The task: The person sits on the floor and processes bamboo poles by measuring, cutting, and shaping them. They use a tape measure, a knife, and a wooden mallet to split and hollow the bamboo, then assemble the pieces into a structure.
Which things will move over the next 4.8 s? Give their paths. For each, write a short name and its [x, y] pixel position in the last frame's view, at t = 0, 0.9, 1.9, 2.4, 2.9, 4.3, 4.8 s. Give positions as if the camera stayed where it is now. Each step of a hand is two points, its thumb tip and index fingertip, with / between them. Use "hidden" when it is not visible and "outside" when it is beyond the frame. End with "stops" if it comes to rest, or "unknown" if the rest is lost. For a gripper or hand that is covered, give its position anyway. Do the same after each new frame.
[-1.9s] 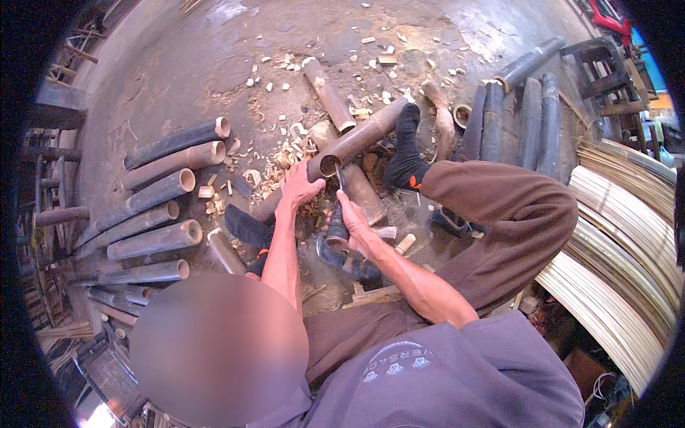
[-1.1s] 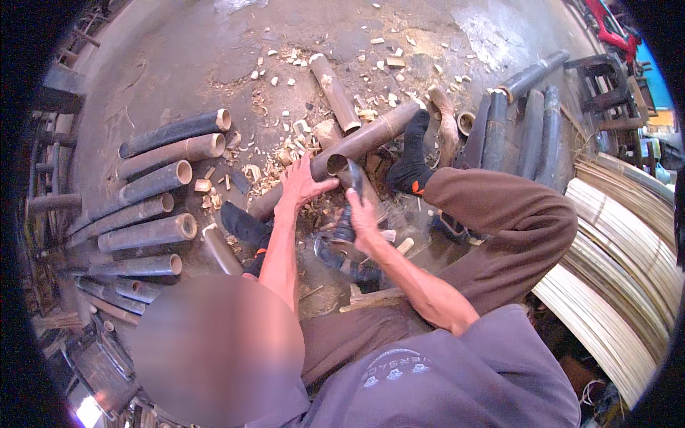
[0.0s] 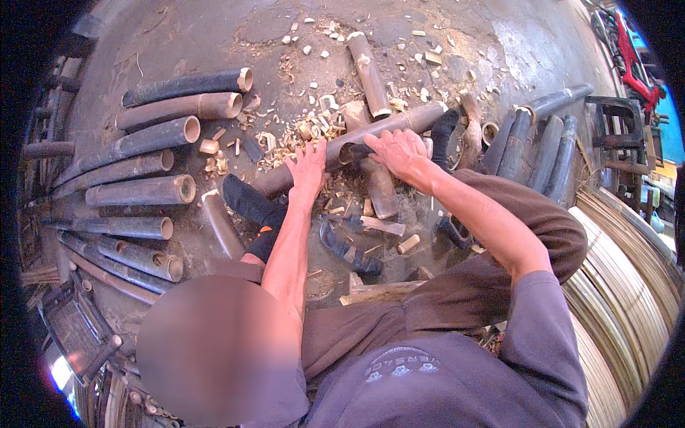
brown bamboo pole with a side hole: [349, 148] [350, 144] [349, 142] [349, 142] [379, 96] [535, 196] [530, 194]
black bamboo pole: [514, 146] [514, 146] [514, 146] [514, 146] [514, 146] [514, 146] [495, 177]
carving knife with a black handle: [366, 151] [332, 197] [367, 146] [382, 239] [409, 248] stops
left hand: [324, 177]/[321, 141] [319, 175]/[318, 139] [322, 174]/[320, 140] [319, 171]/[316, 136] [334, 155]/[322, 123] [357, 144]/[353, 137] [360, 152]/[356, 150]
right hand: [378, 153]/[378, 145] [338, 179]/[328, 188] [373, 151]/[379, 133] [380, 244]/[393, 232] [396, 188]/[403, 180] [510, 231]/[523, 228] [475, 245]/[469, 243]

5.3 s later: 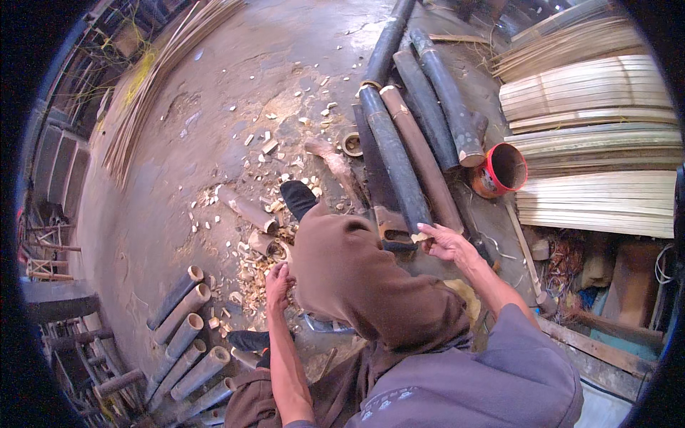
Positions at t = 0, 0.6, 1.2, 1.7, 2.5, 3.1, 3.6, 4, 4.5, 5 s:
brown bamboo pole with a side hole: [424, 160] [424, 160] [424, 160] [424, 160] [401, 137] [332, 128] [232, 191] [219, 247] [238, 264] [250, 270]
black bamboo pole: [396, 160] [396, 159] [271, 150] [193, 221] [269, 272] [275, 262] [268, 280] stops
left hand: [285, 265]/[288, 263] [288, 267]/[289, 265] [211, 174]/[231, 145] [214, 232]/[189, 221] [283, 279]/[257, 260] [286, 273]/[264, 262] [268, 232]/[226, 225] [245, 239]/[217, 228] [262, 255]/[236, 239] [271, 271]/[246, 259]
right hand: [419, 224]/[420, 225] [430, 218]/[409, 229] [378, 220]/[360, 173] [446, 203]/[456, 185] [440, 184]/[450, 164] [449, 203]/[459, 171] [346, 153]/[326, 121] [327, 183]/[293, 150] [298, 176]/[263, 170] [297, 188]/[269, 187]

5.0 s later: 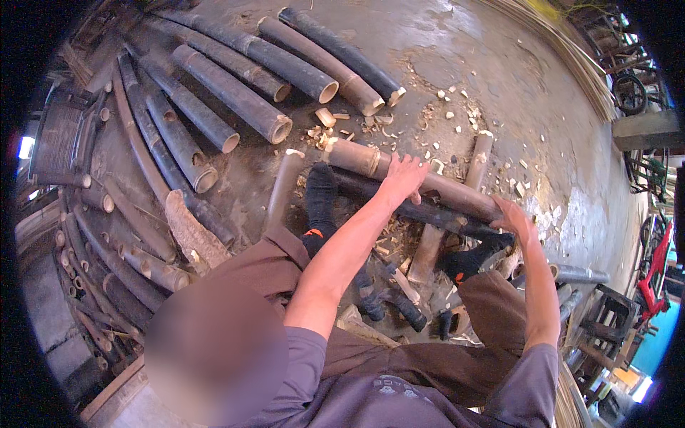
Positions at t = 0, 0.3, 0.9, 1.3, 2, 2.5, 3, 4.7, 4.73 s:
left hand: [415, 202]/[423, 168] [414, 200]/[423, 170] [413, 199]/[421, 169] [411, 198]/[422, 167] [407, 192]/[414, 161] [411, 198]/[416, 169] [411, 196]/[421, 165] [405, 193]/[416, 164] [404, 192]/[415, 164]
right hand: [494, 225]/[493, 195] [492, 224]/[493, 192] [492, 221]/[498, 195] [418, 275]/[421, 260] [352, 295]/[369, 270] [358, 298]/[372, 273] [359, 297]/[372, 272] [382, 275]/[390, 264] [375, 279]/[386, 266]

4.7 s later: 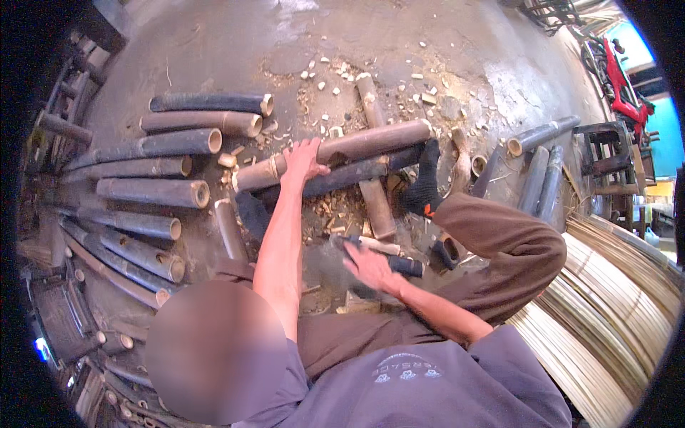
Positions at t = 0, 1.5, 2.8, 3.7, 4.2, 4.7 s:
brown bamboo pole with a side hole: [334, 153] [509, 194] stops
curved knife with a dark handle: [343, 268] [343, 268] [343, 268] [403, 201] [393, 228] [368, 207]
short brown bamboo tube: [370, 102] [370, 102] [293, 135] [333, 115] [332, 124] [333, 121]
left hand: [325, 173]/[318, 145] [320, 198]/[313, 169] [280, 124]/[305, 127] [356, 138]/[342, 120] [353, 146]/[339, 126] [356, 141]/[336, 124]
right hand: [350, 258]/[352, 242] [500, 261]/[504, 256] [349, 211]/[356, 179] [400, 220]/[406, 198] [385, 224]/[391, 202] [364, 192]/[365, 188]

